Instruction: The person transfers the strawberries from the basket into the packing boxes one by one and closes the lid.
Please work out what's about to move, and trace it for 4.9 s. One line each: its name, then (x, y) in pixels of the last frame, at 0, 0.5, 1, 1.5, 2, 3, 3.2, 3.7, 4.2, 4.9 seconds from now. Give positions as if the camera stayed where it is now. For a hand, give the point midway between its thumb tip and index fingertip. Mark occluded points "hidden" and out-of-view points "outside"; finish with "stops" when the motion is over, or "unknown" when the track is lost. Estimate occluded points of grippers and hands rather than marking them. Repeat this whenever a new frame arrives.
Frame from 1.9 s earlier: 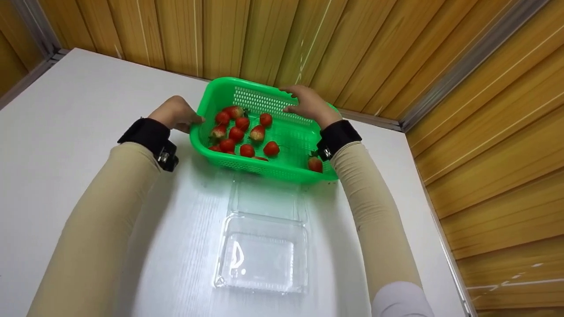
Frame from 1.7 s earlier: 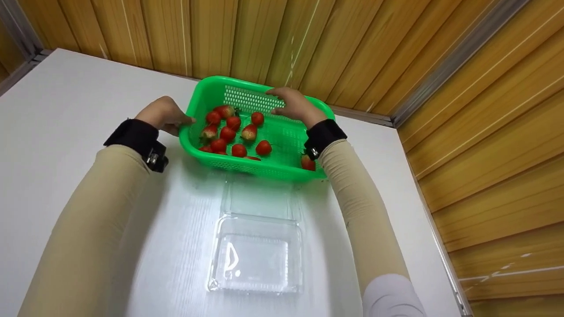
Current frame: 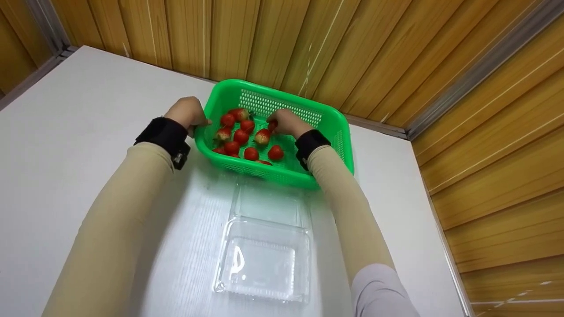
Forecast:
red cherry-like fruit with stem: (272, 125) (281, 117) (299, 110) (297, 136) (276, 191) (262, 260) (260, 264) (259, 272) (259, 273) (264, 274)
left hand: (209, 128) (209, 127) (202, 116) (209, 145) (229, 199) (228, 246) stops
right hand: (275, 130) (283, 121) (300, 113) (297, 143) (278, 197) (263, 265) (260, 269) (259, 275) stops

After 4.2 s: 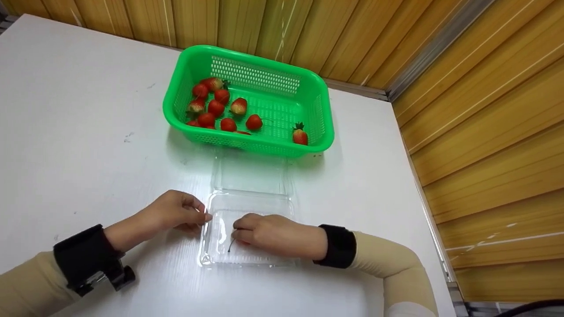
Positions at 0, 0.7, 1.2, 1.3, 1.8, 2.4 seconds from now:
left hand: (212, 223) (212, 221) (211, 220) (211, 219) (190, 175) (183, 79)
right hand: (246, 241) (246, 242) (248, 243) (249, 243) (257, 208) (271, 105)

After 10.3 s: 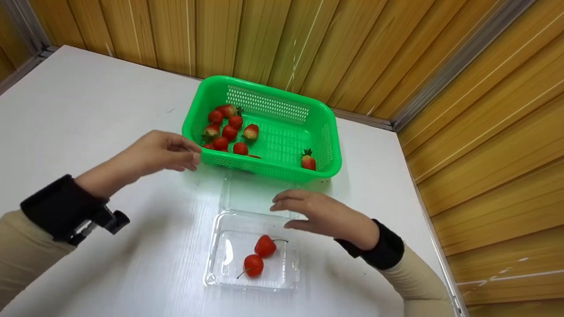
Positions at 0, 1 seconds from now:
left hand: (204, 159) (198, 94)
right hand: (284, 223) (282, 102)

